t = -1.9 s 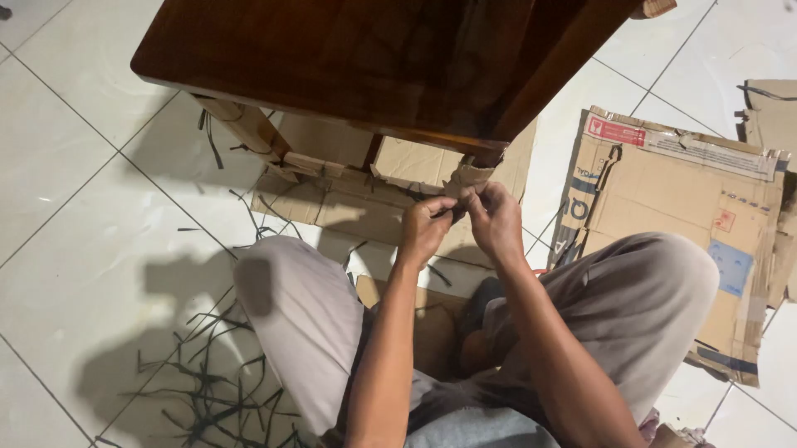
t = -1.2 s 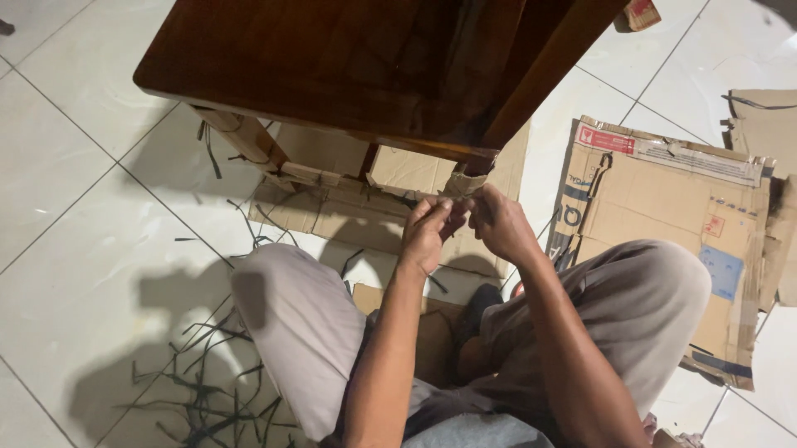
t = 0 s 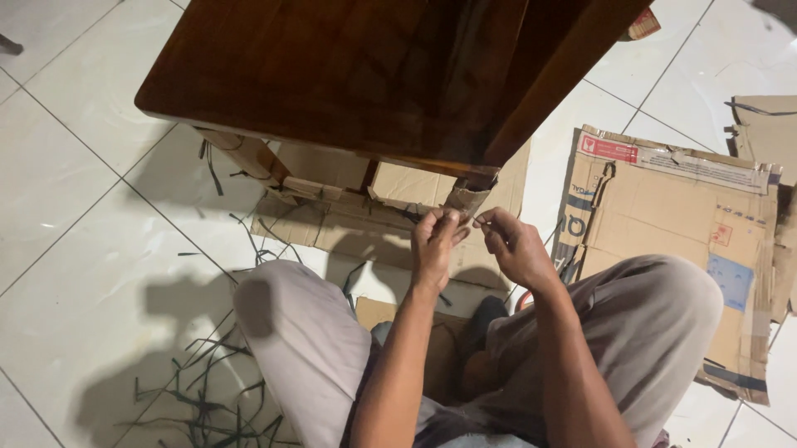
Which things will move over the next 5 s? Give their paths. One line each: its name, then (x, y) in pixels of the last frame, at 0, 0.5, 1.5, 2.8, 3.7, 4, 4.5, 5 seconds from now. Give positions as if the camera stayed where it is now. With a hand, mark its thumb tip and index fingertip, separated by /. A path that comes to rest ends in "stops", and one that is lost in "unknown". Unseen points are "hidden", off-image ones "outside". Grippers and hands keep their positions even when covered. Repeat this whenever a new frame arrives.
black plastic tie strip: (473, 218) (471, 226) (472, 222) (475, 209) (481, 210) (479, 210) (474, 210) (472, 196)
left hand: (454, 212)/(454, 214) (468, 217)/(469, 221) (466, 224)/(467, 224) (469, 205)/(470, 204) (471, 221)/(473, 207) (473, 223)/(474, 210) (464, 210)/(467, 211) (445, 198)/(450, 200)
right hand: (488, 236)/(478, 226) (480, 246)/(471, 232) (475, 227)/(475, 228) (476, 214)/(480, 214) (475, 217)/(479, 214) (476, 218)/(479, 216) (479, 216)/(483, 212) (485, 197)/(489, 202)

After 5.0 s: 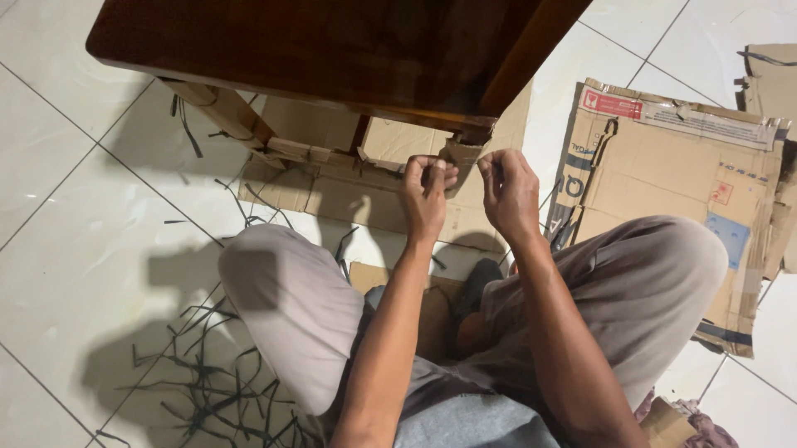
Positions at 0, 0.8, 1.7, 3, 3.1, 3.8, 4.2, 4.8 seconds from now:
left hand: (436, 163)/(442, 165) (448, 163)/(453, 167) (447, 161)/(452, 165) (464, 164)/(469, 158) (464, 164)/(468, 160) (460, 160)/(461, 158) (460, 161)/(464, 159) (456, 168)/(461, 161)
right hand: (480, 161)/(484, 166) (491, 161)/(491, 165) (489, 162)/(488, 168) (471, 162)/(471, 165) (472, 162)/(472, 165) (470, 162)/(475, 164) (471, 166)/(467, 162) (466, 170)/(464, 168)

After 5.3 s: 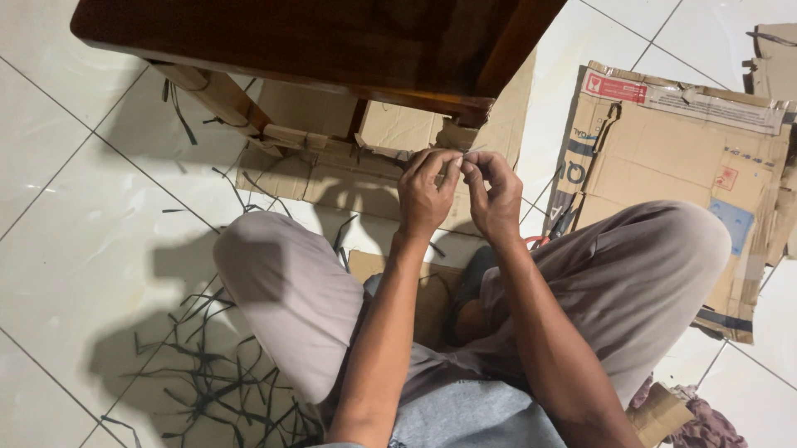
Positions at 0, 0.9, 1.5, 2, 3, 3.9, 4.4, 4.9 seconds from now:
left hand: (458, 157)/(461, 155) (449, 148)/(446, 147) (453, 144)/(449, 145) (448, 142)/(446, 144) (443, 168)/(446, 151) (441, 171)/(444, 178) (437, 170)/(444, 150) (414, 178)/(415, 172)
right hand: (463, 162)/(463, 163) (473, 159)/(476, 161) (469, 161)/(475, 164) (471, 163)/(473, 170) (457, 184)/(459, 162) (450, 189)/(461, 160) (439, 217)/(436, 200) (432, 217)/(430, 206)

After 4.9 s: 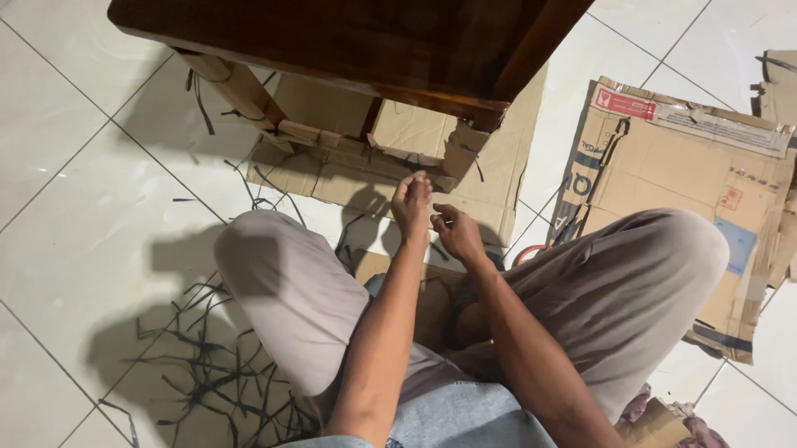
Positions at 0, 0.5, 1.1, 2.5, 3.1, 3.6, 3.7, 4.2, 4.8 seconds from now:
left hand: (422, 180)/(423, 175) (415, 194)/(416, 189) (391, 214)/(390, 207) (239, 347)/(230, 341) (220, 358)/(216, 355) (227, 364)/(228, 364) (222, 371)/(228, 362) (240, 365)/(234, 357) (238, 359)/(247, 358)
right hand: (437, 220)/(435, 209) (431, 225)/(430, 217) (405, 243)/(404, 235) (299, 344)/(297, 334) (309, 346)/(307, 337) (309, 349)/(306, 341) (310, 349)/(307, 341) (312, 350)/(314, 340) (311, 350)/(318, 338)

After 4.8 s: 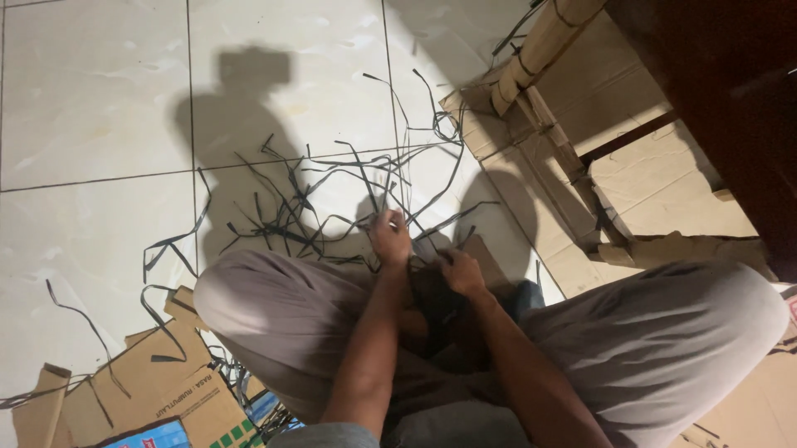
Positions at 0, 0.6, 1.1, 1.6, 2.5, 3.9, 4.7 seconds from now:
black plastic tie strip: hidden (372, 192) (396, 173) (425, 184) (479, 221) (600, 246) (703, 324)
left hand: (394, 213)/(398, 218) (385, 213)/(371, 210) (400, 187)/(397, 183) (436, 189)/(427, 184) (483, 239)/(475, 232) (565, 289)/(561, 281) (667, 266)/(678, 247)
right hand: (438, 259)/(441, 254) (441, 260)/(442, 256) (447, 265)/(447, 259) (452, 244)/(451, 242) (497, 219)/(498, 233) (608, 253)/(600, 259) (704, 330)/(683, 330)

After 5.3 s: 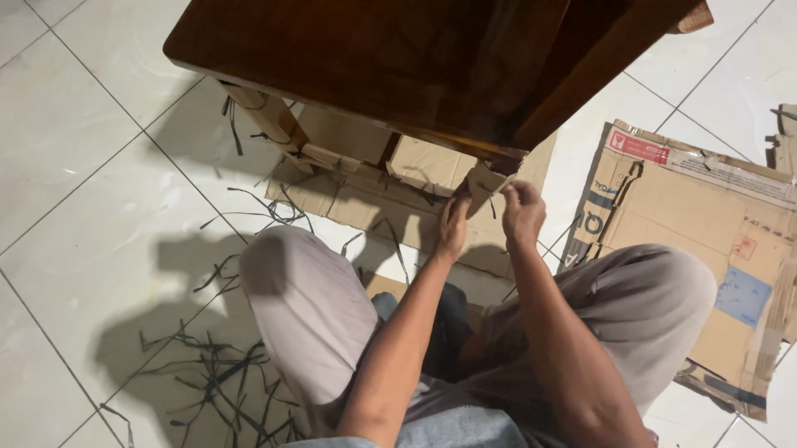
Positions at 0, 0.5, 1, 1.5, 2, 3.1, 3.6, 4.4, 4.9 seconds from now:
black plastic tie strip: (504, 187) (505, 183) (492, 202) (474, 212) (481, 216) (479, 221) stops
left hand: (469, 200)/(477, 194) (464, 178)/(460, 154) (462, 188)/(462, 179) (456, 205)/(448, 210) (470, 214)/(471, 215) (475, 219)/(475, 218) (477, 217)/(476, 218) (478, 222)/(475, 223) (482, 223)/(481, 221)
right hand: (508, 190)/(507, 184) (494, 198)/(484, 196) (492, 199)/(483, 198) (494, 205)/(488, 198) (496, 210)/(492, 212) (486, 226)/(487, 221) (481, 228)/(478, 230) (483, 235)/(484, 225) (474, 231)/(483, 225)

